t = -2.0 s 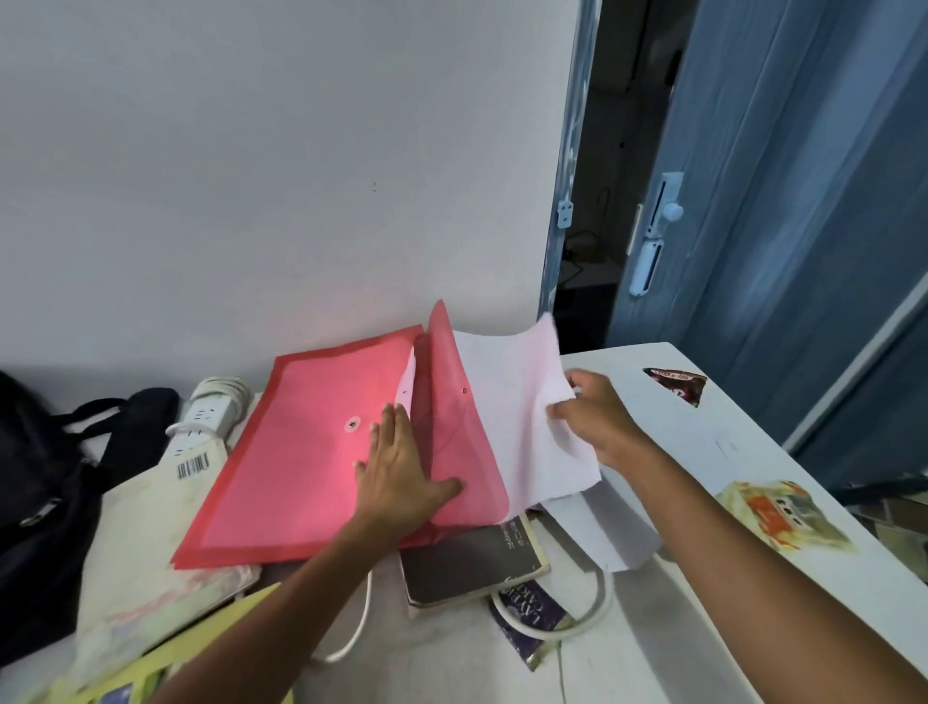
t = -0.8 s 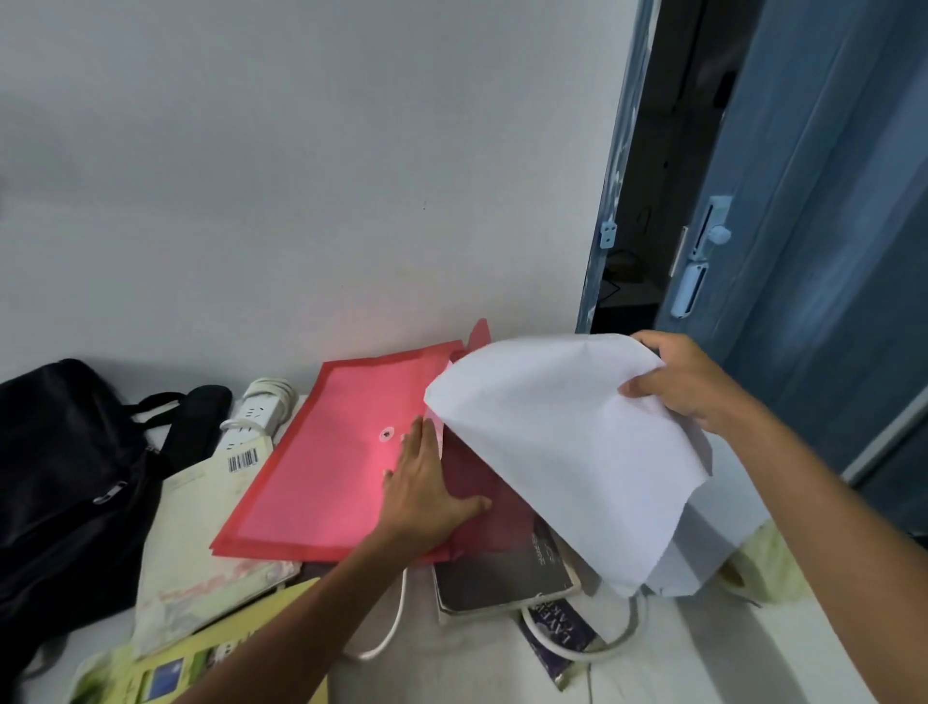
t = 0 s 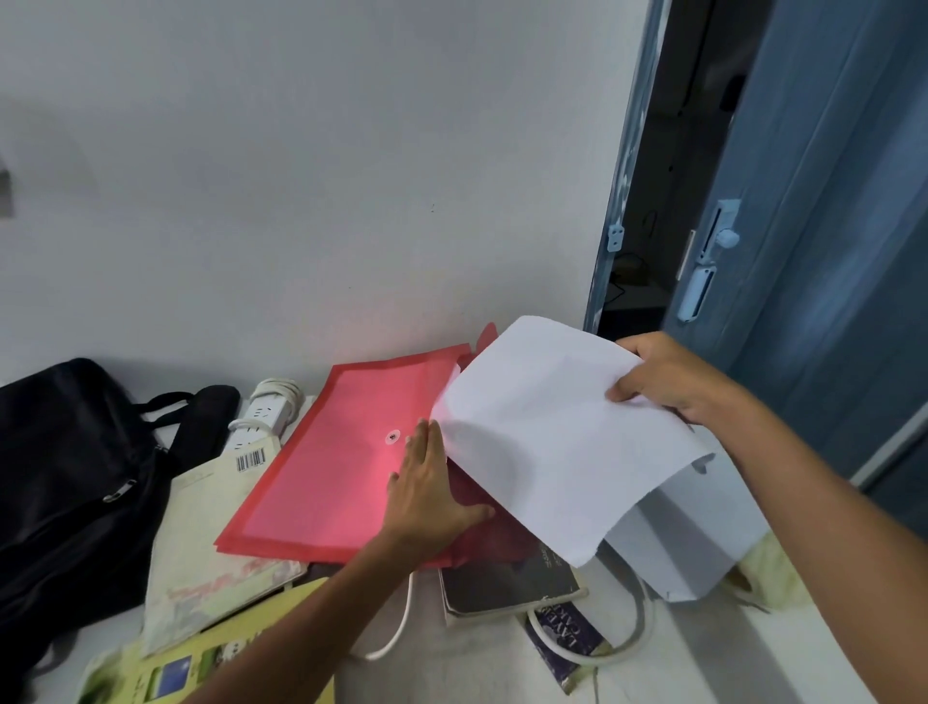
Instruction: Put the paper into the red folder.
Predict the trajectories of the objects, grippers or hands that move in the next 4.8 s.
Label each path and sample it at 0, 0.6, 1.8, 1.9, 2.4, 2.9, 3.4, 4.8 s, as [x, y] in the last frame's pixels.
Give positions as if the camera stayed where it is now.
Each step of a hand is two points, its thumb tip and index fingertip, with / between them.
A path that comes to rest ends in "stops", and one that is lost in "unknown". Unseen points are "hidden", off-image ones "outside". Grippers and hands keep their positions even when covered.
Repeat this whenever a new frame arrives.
red plastic folder: [374, 459] [362, 457] [343, 468] [344, 472] [341, 478] [342, 480] [349, 483] [340, 483]
white paper sheet: [566, 428] [505, 431] [499, 486] [503, 495] [516, 496] [526, 493] [549, 514] [492, 466]
left hand: [497, 505]/[427, 413] [440, 488]/[427, 415] [404, 510]/[421, 434] [406, 516]/[422, 440] [414, 518]/[412, 437] [441, 520]/[408, 430] [425, 496]/[409, 434] [397, 461]/[414, 439]
right hand: [610, 398]/[594, 372] [559, 431]/[552, 407] [505, 498]/[514, 459] [531, 470]/[541, 438] [552, 523]/[544, 496] [569, 482]/[564, 463] [596, 483]/[592, 473] [554, 443]/[545, 439]

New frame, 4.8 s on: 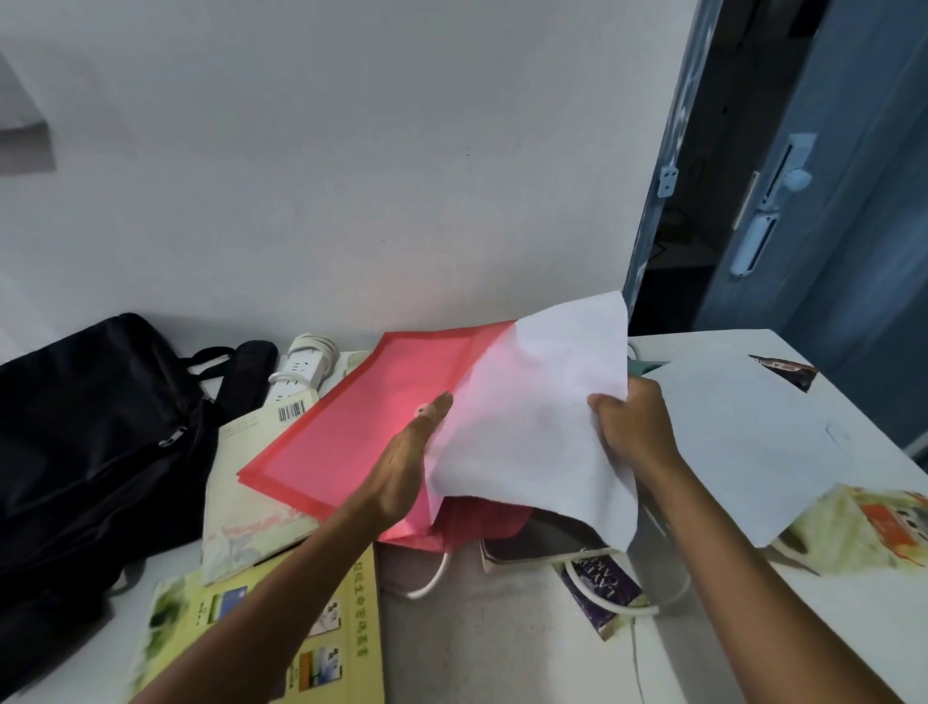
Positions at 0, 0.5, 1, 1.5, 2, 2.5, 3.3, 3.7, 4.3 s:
red plastic folder: [380, 433] [386, 424] [388, 421] [395, 428] [402, 431] [405, 424] [427, 417] [405, 422] [399, 419]
white paper sheet: [534, 418] [519, 432] [493, 436] [484, 429] [484, 396] [502, 374] [502, 374] hidden hidden
white paper sheet: [742, 443] [742, 443] [742, 443] [742, 443] [742, 443] [742, 443] [760, 421] [601, 355] [569, 399]
left hand: [436, 412]/[451, 392] [467, 463]/[460, 385] [477, 458]/[462, 379] [485, 451]/[460, 380] [492, 439]/[465, 373] [510, 453]/[468, 373] [546, 468]/[496, 377] [526, 462]/[511, 423] [458, 442]/[460, 376]
right hand: [596, 398]/[586, 395] [570, 396]/[561, 393] [498, 415]/[492, 404] [487, 408]/[492, 411] [476, 429]/[494, 436] [550, 368]/[542, 379] [668, 423]/[666, 427] [522, 446]/[527, 447] [531, 524]/[548, 516]

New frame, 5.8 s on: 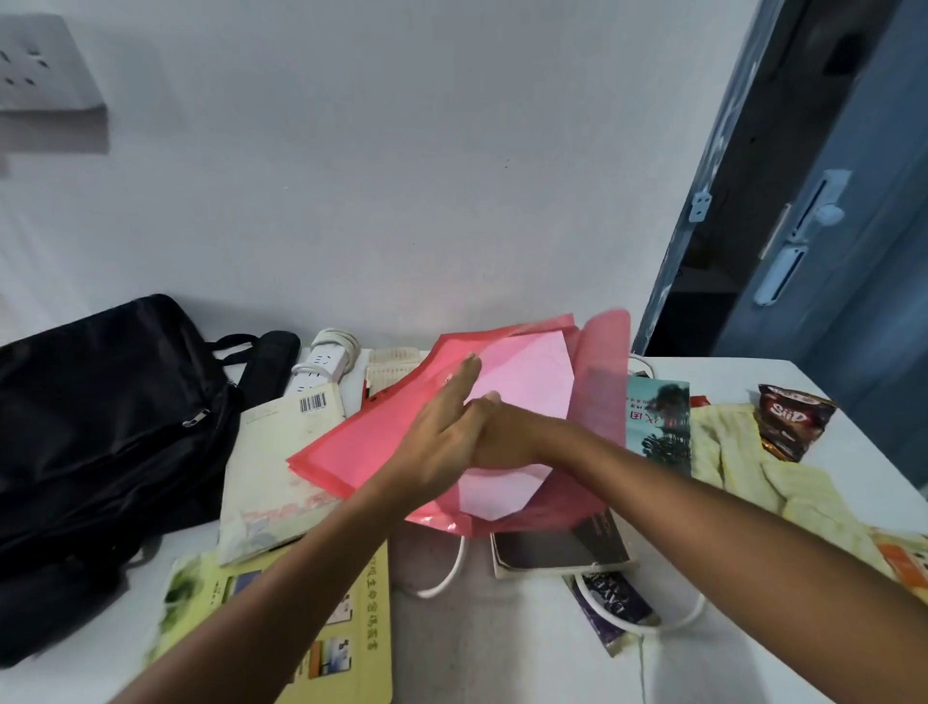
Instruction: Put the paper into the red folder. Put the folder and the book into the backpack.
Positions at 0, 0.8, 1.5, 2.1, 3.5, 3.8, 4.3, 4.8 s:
red plastic folder: [420, 421] [409, 421] [529, 477] [573, 443] [557, 509] [550, 519] [552, 525] [556, 541]
white paper sheet: [515, 404] [482, 404] hidden hidden hidden hidden hidden hidden
left hand: [493, 391]/[482, 351] [464, 416]/[459, 353] [496, 364]/[485, 317] [441, 334]/[440, 312] [515, 401]/[522, 351] [520, 400]/[531, 393] [522, 411]/[528, 404] [531, 454]/[529, 442]
right hand: [457, 460]/[445, 437] [485, 438]/[460, 424] [619, 393]/[590, 369] [568, 247]/[569, 239] [641, 355]/[631, 345] [662, 406]/[653, 397] [542, 414]/[566, 370] [569, 459]/[553, 462]

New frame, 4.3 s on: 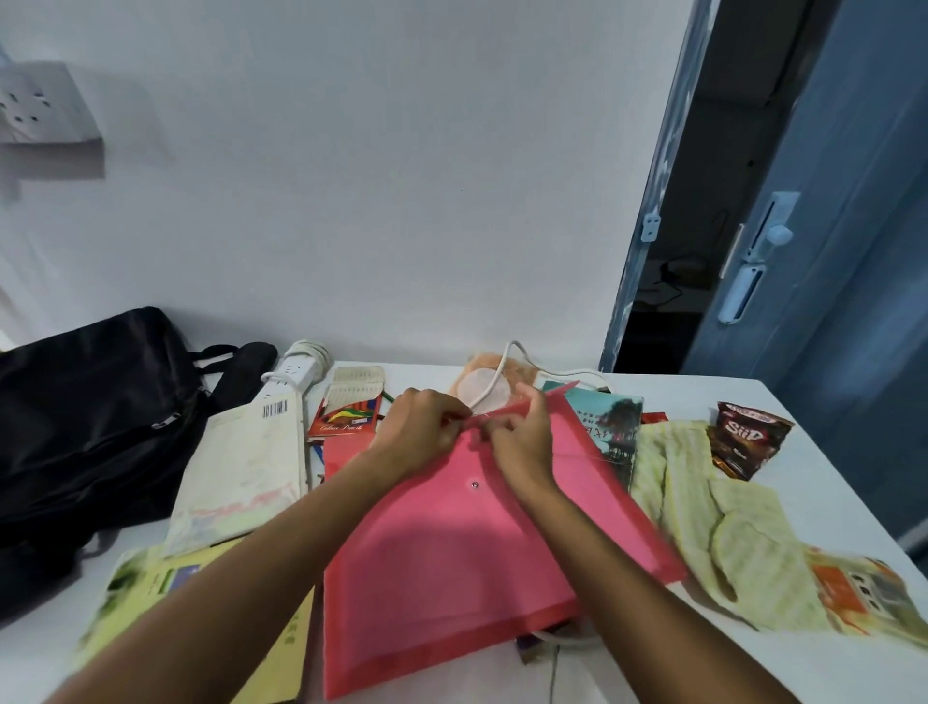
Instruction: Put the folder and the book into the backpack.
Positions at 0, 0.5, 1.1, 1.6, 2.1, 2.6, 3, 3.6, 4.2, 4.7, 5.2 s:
red plastic folder: [486, 534] [489, 550] [481, 550] [477, 554] [481, 547] [486, 547] [487, 549] [484, 555] [484, 545] stops
left hand: [463, 421]/[471, 415] [470, 464]/[473, 453] [465, 485]/[482, 471] [467, 490]/[483, 473] [467, 489]/[484, 472] [486, 507]/[482, 495] [487, 497]/[489, 482] [462, 499]/[470, 487] [446, 479]/[453, 451] [452, 487]/[457, 418] [451, 488]/[458, 446]
right hand: [482, 425]/[509, 383] [508, 470]/[493, 473] [500, 518]/[490, 518] [481, 519]/[476, 525] [501, 499]/[477, 491] [511, 503]/[486, 505] [517, 487]/[497, 490] [475, 499]/[462, 507] [457, 481]/[452, 478] [455, 469]/[458, 465] [472, 454]/[474, 451]

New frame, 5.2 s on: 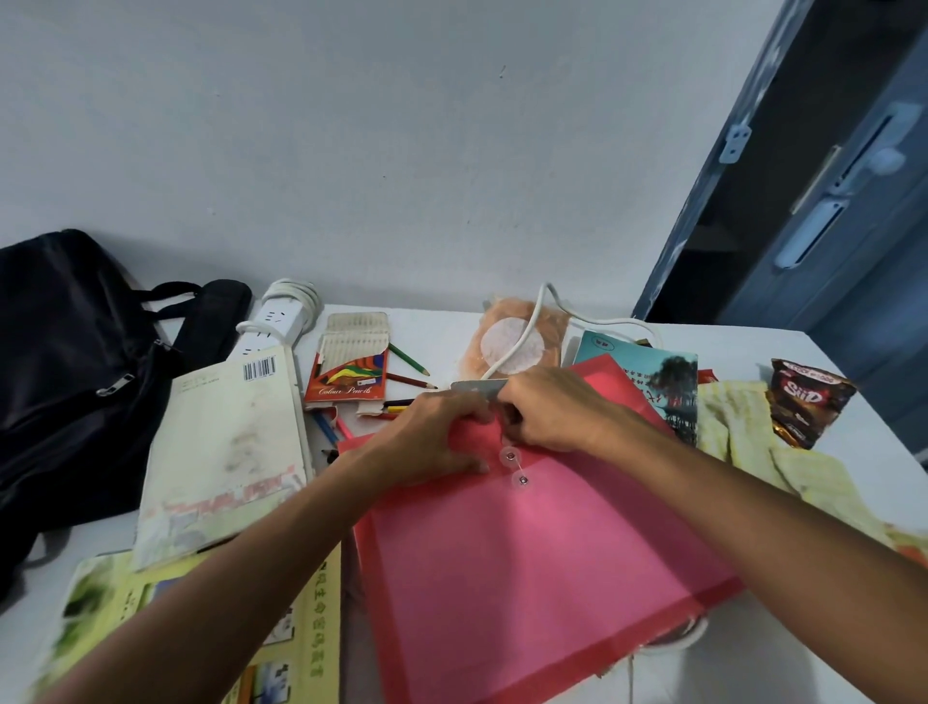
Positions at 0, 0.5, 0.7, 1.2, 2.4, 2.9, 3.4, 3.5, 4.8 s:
left hand: [489, 467]/[494, 416] [491, 470]/[490, 437] [492, 467]/[496, 445] [493, 468]/[494, 443] [495, 478]/[482, 375] [491, 478]/[486, 402] [494, 480]/[482, 369] stops
right hand: [510, 425]/[512, 421] [525, 427]/[530, 435] [535, 436]/[539, 442] [555, 474]/[551, 493] [497, 433]/[503, 435] [539, 440]/[529, 444] [500, 461]/[492, 466] [496, 462]/[487, 470] [495, 462]/[496, 463]

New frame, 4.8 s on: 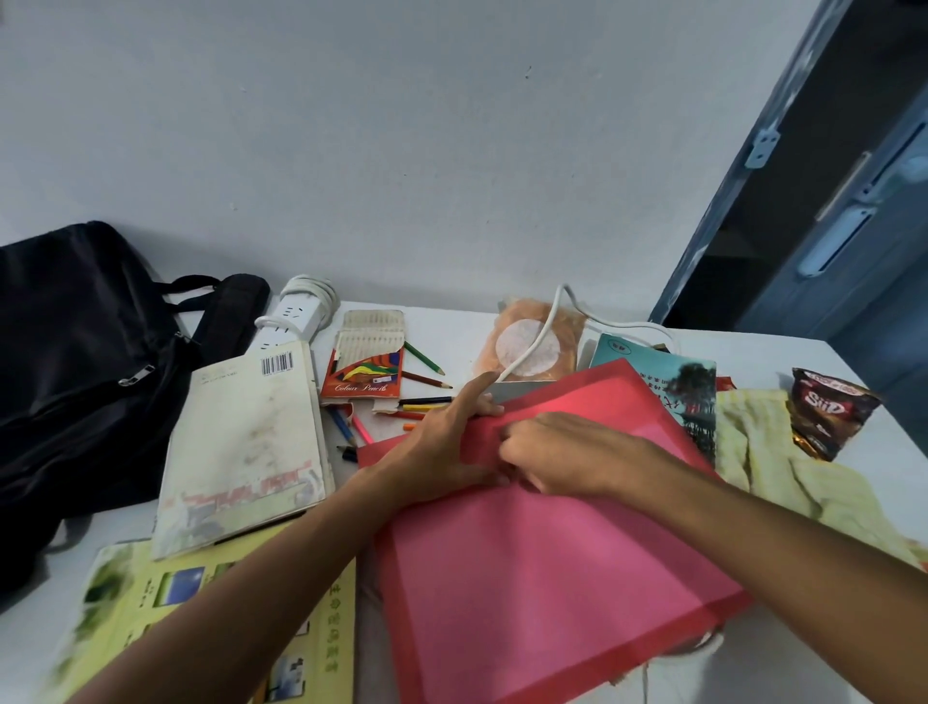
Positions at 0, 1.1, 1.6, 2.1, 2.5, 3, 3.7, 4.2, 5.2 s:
red plastic folder: [548, 537] [555, 527] [565, 494] [409, 454] [191, 363] [99, 331] [121, 466] [99, 434] outside
black backpack: [87, 373] [87, 373] [87, 373] [87, 373] [87, 373] [95, 389] [101, 350] [125, 350] [127, 351]
left hand: [506, 484]/[493, 371] [500, 446]/[484, 397] [511, 370]/[524, 345] [266, 240]/[314, 148] outside outside outside outside outside
right hand: [511, 463]/[511, 465] [600, 406]/[601, 391] [709, 412]/[679, 397] [572, 462]/[557, 391] [320, 426]/[317, 380] [198, 397]/[215, 357] [276, 438]/[259, 432] [251, 408]/[229, 400] outside/[23, 440]

